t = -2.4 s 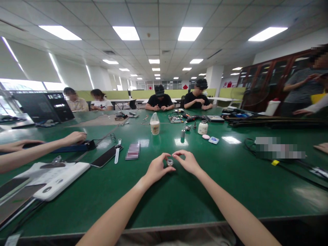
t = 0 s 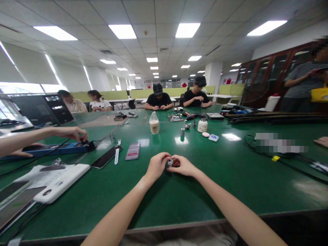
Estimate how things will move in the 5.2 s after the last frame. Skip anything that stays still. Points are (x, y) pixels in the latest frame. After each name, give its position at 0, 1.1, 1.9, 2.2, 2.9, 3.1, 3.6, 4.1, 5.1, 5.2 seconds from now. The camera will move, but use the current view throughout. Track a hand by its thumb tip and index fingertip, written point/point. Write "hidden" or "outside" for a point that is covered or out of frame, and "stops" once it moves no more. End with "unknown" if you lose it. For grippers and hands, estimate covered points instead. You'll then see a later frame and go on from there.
left hand: (168, 157)/(171, 158) (164, 156)/(168, 152) (166, 158)/(169, 156) (164, 157)/(168, 155) (164, 157)/(168, 155) (164, 157)/(168, 155) (165, 158)/(169, 156) (168, 157)/(169, 154) (163, 157)/(162, 158) (161, 159)/(161, 159)
right hand: (168, 171)/(169, 163) (169, 159)/(168, 159) (169, 159)/(170, 160) (171, 153)/(172, 153) (180, 155)/(180, 155) (177, 152)/(176, 153) (169, 159)/(168, 159) (175, 155)/(169, 155) (168, 169)/(167, 162) (169, 169)/(167, 162)

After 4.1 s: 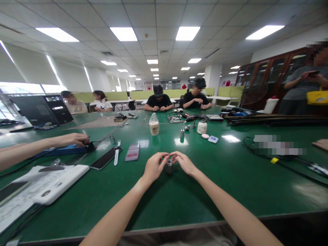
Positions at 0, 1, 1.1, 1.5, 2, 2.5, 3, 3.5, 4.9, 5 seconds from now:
left hand: (167, 158)/(169, 156) (162, 159)/(161, 159) (161, 160)/(160, 161) (162, 159)/(161, 159) (167, 159)/(169, 160) (169, 161)/(170, 161) (164, 156)/(165, 152) (160, 156)/(165, 154) (163, 158)/(167, 157) (165, 158)/(168, 157)
right hand: (175, 157)/(169, 156) (168, 170)/(166, 163) (168, 170)/(166, 163) (168, 170)/(167, 164) (168, 170)/(166, 164) (168, 170)/(167, 165) (169, 161)/(168, 162) (175, 156)/(175, 156) (169, 160)/(168, 161) (169, 161)/(168, 161)

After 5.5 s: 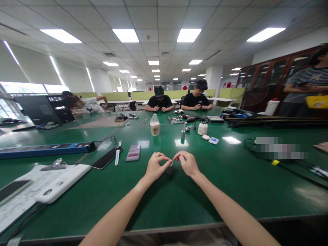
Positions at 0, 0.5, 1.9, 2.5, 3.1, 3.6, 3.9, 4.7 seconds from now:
left hand: (171, 161)/(171, 161) (161, 163)/(161, 162) (170, 159)/(170, 161) (170, 160)/(171, 160) (166, 158)/(167, 158) (166, 157)/(167, 157) (165, 158)/(168, 156) (163, 159)/(167, 155)
right hand: (180, 157)/(175, 161) (181, 157)/(184, 163) (179, 159)/(181, 166) (177, 156)/(178, 158) (169, 164)/(169, 161) (172, 156)/(171, 157) (176, 164)/(175, 163) (171, 159)/(170, 159)

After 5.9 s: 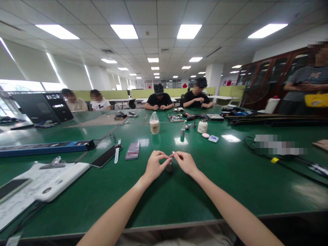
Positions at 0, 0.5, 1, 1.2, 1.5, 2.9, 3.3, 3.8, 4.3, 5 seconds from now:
left hand: (171, 159)/(171, 159) (164, 160)/(163, 160) (165, 156)/(165, 157) (169, 158)/(169, 159) (170, 159)/(169, 160) (166, 154)/(167, 156) (159, 151)/(161, 147) (155, 161)/(154, 157) (158, 162)/(156, 162) (157, 161)/(155, 163)
right hand: (174, 153)/(170, 156) (174, 152)/(171, 157) (174, 153)/(171, 158) (174, 153)/(172, 159) (174, 153)/(172, 159) (178, 161)/(178, 158) (178, 151)/(177, 150) (169, 158)/(168, 158) (169, 159)/(169, 160) (178, 155)/(176, 156)

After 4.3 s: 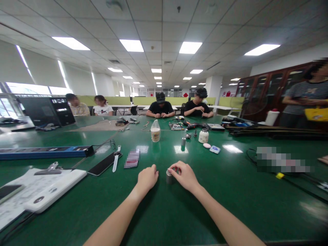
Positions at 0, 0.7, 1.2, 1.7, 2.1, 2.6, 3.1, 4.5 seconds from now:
right hand: (170, 168)/(169, 169) (179, 164)/(177, 166) (175, 170)/(175, 170) (168, 170)/(167, 170) (168, 171)/(168, 170) (178, 173)/(177, 171) (178, 175)/(177, 172) (169, 168)/(169, 170)

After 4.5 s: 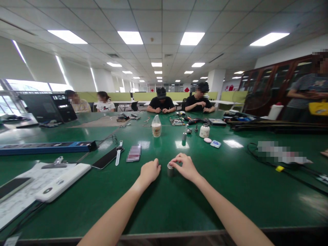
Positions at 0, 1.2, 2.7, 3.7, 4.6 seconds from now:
right hand: (170, 163)/(170, 164) (178, 161)/(178, 160) (172, 164)/(170, 163) (177, 165)/(175, 164) (173, 162)/(172, 160)

